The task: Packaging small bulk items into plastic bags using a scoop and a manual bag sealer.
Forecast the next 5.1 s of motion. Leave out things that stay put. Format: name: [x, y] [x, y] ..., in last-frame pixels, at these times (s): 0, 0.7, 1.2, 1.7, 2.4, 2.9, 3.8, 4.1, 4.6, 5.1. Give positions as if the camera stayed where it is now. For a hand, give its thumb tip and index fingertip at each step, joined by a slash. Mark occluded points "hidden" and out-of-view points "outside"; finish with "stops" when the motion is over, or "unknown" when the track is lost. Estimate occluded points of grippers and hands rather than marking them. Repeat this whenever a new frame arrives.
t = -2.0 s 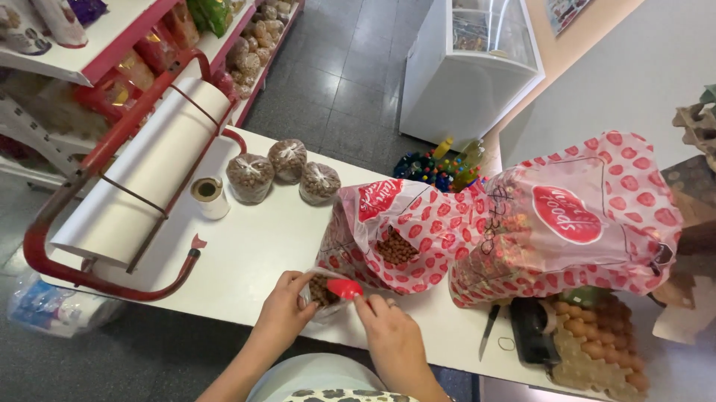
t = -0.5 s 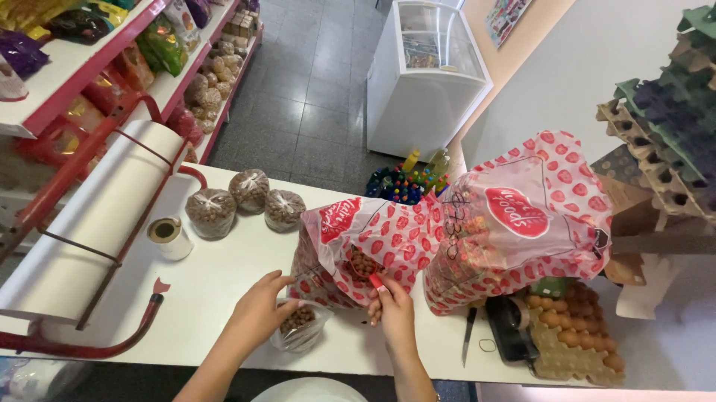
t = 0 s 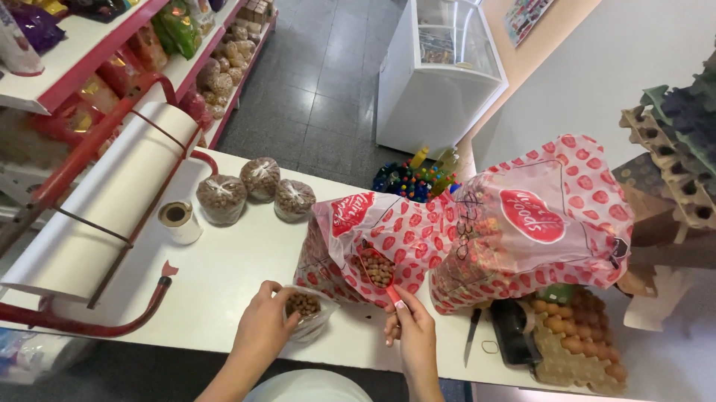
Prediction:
red plastic scoop: [380, 272] [327, 314] [318, 305] [345, 283] [373, 261] [377, 271] [314, 318] [327, 307] [375, 259] [372, 262]
left hand: [296, 315]/[294, 294] [292, 324]/[299, 288] [295, 324]/[299, 289] [336, 281]/[322, 242] [344, 244]/[325, 228] [318, 276]/[307, 250] [287, 322]/[297, 299] [288, 319]/[295, 295] [317, 287]/[311, 259] [353, 247]/[322, 226]
right hand: [400, 303]/[396, 285] [360, 333]/[347, 320] [349, 327]/[332, 307] [384, 281]/[385, 258] [382, 270]/[381, 261] [398, 294]/[391, 278] [346, 326]/[330, 320] [354, 334]/[339, 313] [398, 295]/[392, 267] [355, 264]/[354, 254]

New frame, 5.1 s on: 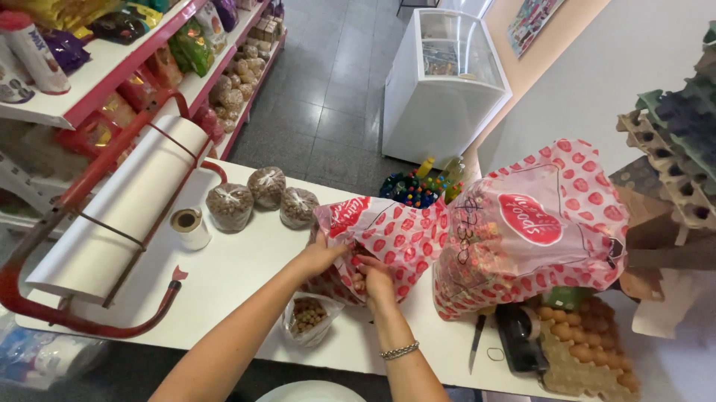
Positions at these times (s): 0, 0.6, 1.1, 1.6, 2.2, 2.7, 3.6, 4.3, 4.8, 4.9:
red plastic scoop: [375, 261] [372, 264] [381, 279] [328, 314] [342, 297] [361, 256] [373, 268] [338, 311] [342, 303] [385, 288]
left hand: [355, 246]/[326, 227] [345, 253]/[323, 223] [303, 293]/[311, 285] [296, 304]/[302, 291] [294, 299]/[302, 289] [361, 267]/[335, 233] [345, 252]/[328, 228] [298, 307]/[302, 295] [287, 303]/[299, 291] [285, 302]/[299, 293]
right hand: [360, 266]/[359, 256] [387, 279]/[384, 267] [403, 307]/[396, 291] [359, 322]/[346, 317] [383, 318]/[359, 300] [366, 268]/[365, 260] [387, 287]/[382, 275] [370, 325]/[358, 315] [384, 338]/[360, 309] [410, 332]/[393, 300]

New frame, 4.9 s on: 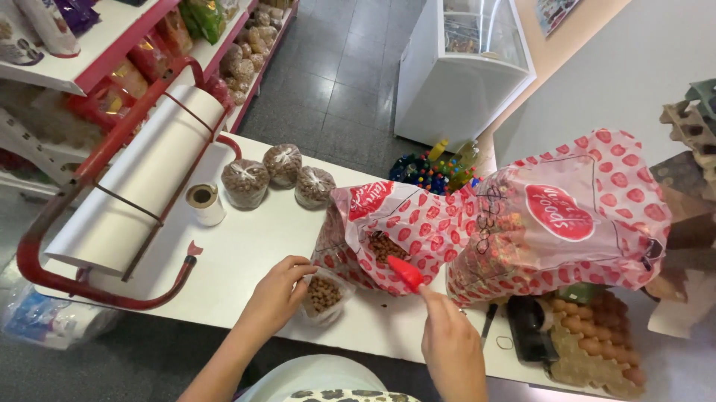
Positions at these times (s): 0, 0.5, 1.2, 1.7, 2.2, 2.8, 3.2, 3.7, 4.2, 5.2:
red plastic scoop: [406, 272] [386, 248] stops
small clear bag of brown cereal: [323, 296] [320, 300] [336, 316] [342, 298] [331, 317] [333, 311] [337, 321] [322, 313] [305, 323] [309, 312]
left hand: [305, 281]/[319, 272] [297, 286]/[308, 281] [321, 335]/[314, 331] [314, 297]/[312, 300] [299, 317]/[303, 316] [327, 313]/[323, 321] [332, 285]/[331, 294] [322, 287]/[320, 285] [304, 306]/[301, 311] [288, 297]/[292, 297]
right hand: [431, 318]/[416, 285] [348, 310]/[337, 292] [346, 333]/[332, 325] [379, 298]/[370, 298] [357, 322]/[359, 323] [337, 324]/[333, 320] [341, 275]/[335, 278] [331, 281]/[327, 281] [312, 307]/[306, 295] [335, 309]/[328, 314]

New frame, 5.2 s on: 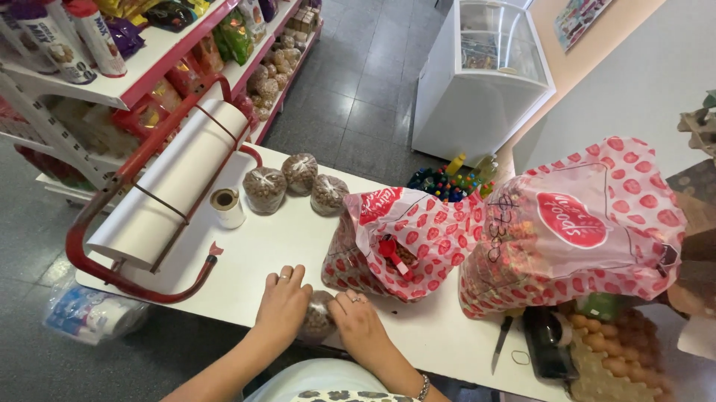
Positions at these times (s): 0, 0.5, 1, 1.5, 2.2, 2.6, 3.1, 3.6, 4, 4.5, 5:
small clear bag of brown cereal: [318, 315] [328, 331] [331, 320] [330, 320] [325, 298] [328, 318] [304, 239] [308, 212] stops
roll of clear plastic bags: [228, 208] [228, 208] [228, 208] [228, 208] [228, 208] [228, 208] [228, 208] [231, 202] [233, 206] [308, 294] [263, 322]
left hand: [298, 300]/[301, 300] [331, 305]/[333, 315] [334, 303]/[333, 301] [338, 303]/[339, 299] [327, 296]/[331, 302] [319, 313]/[317, 297] [311, 255]/[295, 223] [261, 210]/[216, 196] [251, 207]/[211, 208] [310, 291]/[307, 268] [252, 306]/[287, 295]
right hand: [341, 312]/[334, 316] [337, 306]/[337, 303] [344, 297]/[341, 298] [344, 297]/[342, 295] [335, 304]/[338, 309] [346, 316]/[350, 315] [374, 337]/[375, 340] [371, 344]/[376, 349] [363, 331]/[365, 333] [333, 302]/[337, 300] [398, 277]/[392, 283]

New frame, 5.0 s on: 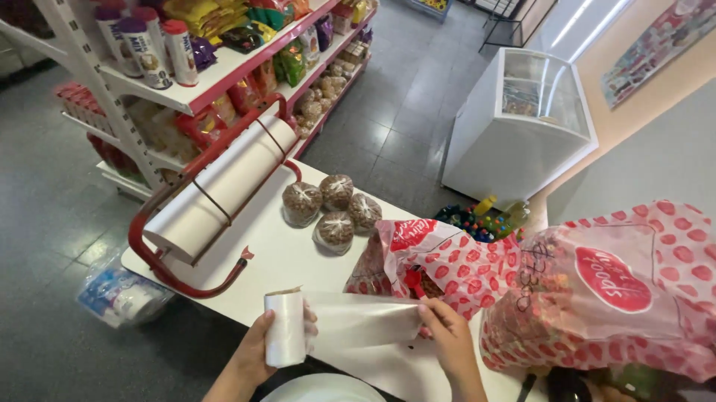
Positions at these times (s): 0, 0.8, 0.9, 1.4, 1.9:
roll of clear plastic bags: [285, 328] [331, 337] [335, 338] [331, 336] [262, 289]
empty clear plastic bag: [367, 319] [419, 347] [423, 350] [421, 360] [536, 396]
left hand: [275, 312]/[308, 307] [324, 314]/[349, 312] [330, 318]/[352, 314] [330, 319]/[348, 317] [272, 291]/[275, 275]
right hand: [420, 308]/[413, 313] [503, 333]/[490, 343] [508, 338]/[494, 345] [504, 347]/[491, 356] outside

